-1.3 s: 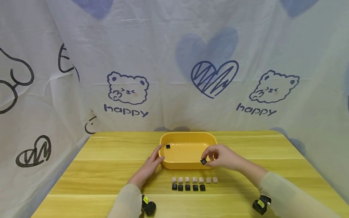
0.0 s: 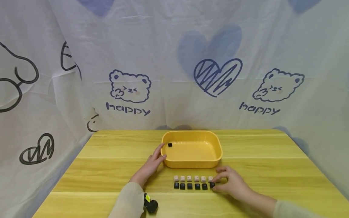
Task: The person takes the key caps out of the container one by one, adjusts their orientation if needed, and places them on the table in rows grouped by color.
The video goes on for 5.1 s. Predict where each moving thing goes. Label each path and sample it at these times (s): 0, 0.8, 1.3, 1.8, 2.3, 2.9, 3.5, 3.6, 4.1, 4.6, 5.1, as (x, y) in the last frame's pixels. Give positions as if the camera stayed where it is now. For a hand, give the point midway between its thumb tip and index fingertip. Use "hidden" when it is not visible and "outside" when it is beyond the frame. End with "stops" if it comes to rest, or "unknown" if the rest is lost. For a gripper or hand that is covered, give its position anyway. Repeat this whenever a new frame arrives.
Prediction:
black key cap: (170, 145) (170, 145) (170, 145) (170, 145) (170, 145) (170, 145) (170, 145) (170, 145) (170, 145) (170, 146) (172, 152)
right hand: (209, 181) (209, 183) (208, 183) (207, 177) (196, 162) (183, 150) (175, 147) (174, 146) (170, 145) (168, 147) (171, 151)

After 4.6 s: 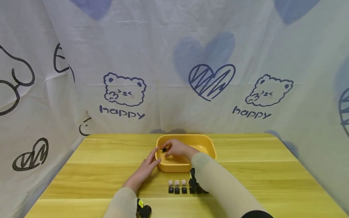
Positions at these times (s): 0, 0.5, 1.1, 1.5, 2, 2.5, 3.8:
black key cap: (164, 150) (166, 156) (173, 152) (181, 154) (190, 165) (202, 172) (213, 190)
right hand: (162, 151) (165, 155) (171, 151) (179, 152) (187, 163) (197, 170) (209, 185)

